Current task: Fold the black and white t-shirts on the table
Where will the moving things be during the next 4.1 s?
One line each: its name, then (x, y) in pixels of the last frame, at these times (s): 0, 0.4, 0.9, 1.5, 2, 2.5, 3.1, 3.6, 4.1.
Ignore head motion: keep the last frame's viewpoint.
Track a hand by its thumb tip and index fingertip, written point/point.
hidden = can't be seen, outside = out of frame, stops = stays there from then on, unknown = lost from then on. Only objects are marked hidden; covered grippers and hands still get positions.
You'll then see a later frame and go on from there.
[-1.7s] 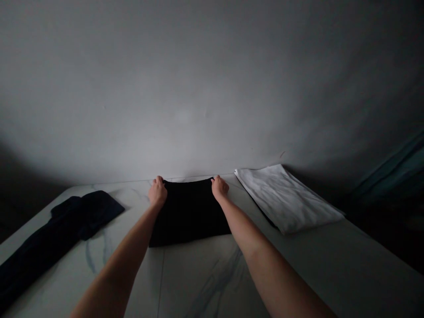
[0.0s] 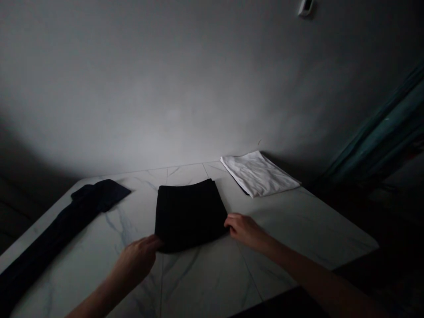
folded black t-shirt: (190, 215) (193, 226) (191, 224) (191, 222) (192, 223) (194, 224) (194, 224) (191, 228) (211, 211)
left hand: (152, 250)/(164, 247) (161, 194)/(160, 192) (162, 198)/(159, 197) (164, 198)/(157, 198) (163, 199)/(157, 198) (182, 212)/(176, 198) (192, 244)/(193, 226) unknown
right hand: (231, 226)/(222, 227) (214, 187)/(215, 189) (208, 189)/(209, 185) (208, 191)/(216, 186) (209, 189)/(213, 186) (199, 202)/(202, 190) (200, 235)/(201, 217) (210, 196)/(217, 195) (223, 194)/(224, 189)

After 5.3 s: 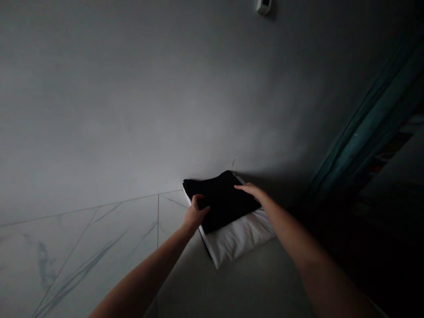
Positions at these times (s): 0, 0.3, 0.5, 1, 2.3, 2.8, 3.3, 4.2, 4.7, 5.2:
folded black t-shirt: (221, 200) (226, 196) (226, 207) (229, 210) (224, 212) stops
left hand: (206, 205)/(200, 196) (210, 204)/(206, 194) (212, 220)/(206, 210) (209, 196)/(207, 192) (216, 204)/(210, 191) (84, 225)/(90, 220) outside unknown

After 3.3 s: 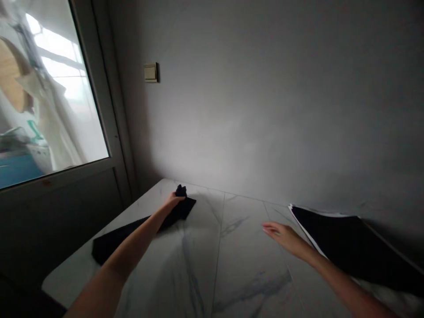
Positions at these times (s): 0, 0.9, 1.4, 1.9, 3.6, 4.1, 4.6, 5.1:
dark navy t-shirt: (140, 230) (250, 228) (289, 241) (299, 254) (249, 280) (230, 261) (233, 258) (241, 274)
left hand: (187, 198)/(184, 197) (213, 174)/(208, 169) (226, 160)/(222, 164) (238, 200)/(231, 193) (211, 179)/(204, 184) (215, 196)/(212, 197) (216, 194)/(212, 194) (197, 269)/(190, 263)
right hand: (264, 229)/(261, 227) (325, 194)/(316, 191) (399, 222)/(390, 216) (382, 206)/(371, 203) (352, 186)/(346, 191) (266, 209)/(267, 212) (266, 206)/(265, 206) (314, 307)/(314, 297)

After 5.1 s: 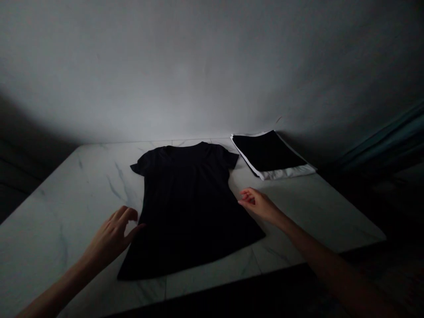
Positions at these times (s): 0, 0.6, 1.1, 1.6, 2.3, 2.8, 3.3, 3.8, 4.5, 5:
dark navy t-shirt: (189, 208) (191, 206) (191, 208) (190, 210) (190, 213) (189, 197) (188, 208) (191, 228) (187, 235) (179, 243)
left hand: (142, 226)/(136, 224) (125, 276)/(133, 267) (95, 273)/(110, 264) unknown
right hand: (240, 202)/(241, 196) (260, 239)/(248, 230) (275, 228)/(264, 226) (274, 244)/(261, 242) (229, 154)/(226, 157) (208, 149)/(209, 149) (217, 148)/(220, 148) (200, 165)/(204, 170) (195, 173)/(191, 168) (184, 184)/(174, 184)

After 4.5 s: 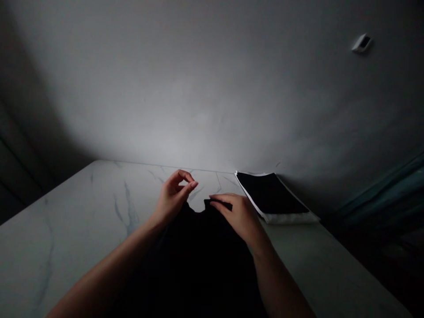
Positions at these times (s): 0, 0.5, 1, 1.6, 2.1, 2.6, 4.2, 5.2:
dark navy t-shirt: (195, 274) (188, 283) (195, 269) (200, 277) (200, 284) (198, 281) (190, 224) (186, 218)
left hand: (199, 182)/(191, 185) (196, 181)/(189, 185) (205, 200)/(200, 199) (203, 205)/(207, 202) (214, 228)/(214, 231) (191, 204)/(195, 200) (131, 70)/(126, 86) (167, 169)/(165, 169)
right hand: (210, 205)/(206, 199) (198, 215)/(190, 213) (219, 196)/(207, 195) (221, 207)/(220, 205) (220, 210)/(217, 211) (231, 191)/(229, 193) (298, 114)/(292, 121) (214, 173)/(215, 174)

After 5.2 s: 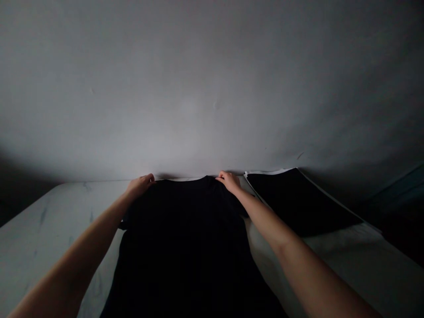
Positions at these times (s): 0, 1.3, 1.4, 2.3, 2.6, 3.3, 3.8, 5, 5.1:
dark navy t-shirt: (185, 252) (193, 268) (194, 271) (197, 277) (195, 303) (187, 290) stops
left hand: (154, 183)/(153, 183) outside outside outside unknown
right hand: (217, 179)/(218, 179) outside/(279, 300) outside/(280, 308) outside outside outside outside (195, 233)/(196, 213) (207, 211)/(208, 203)

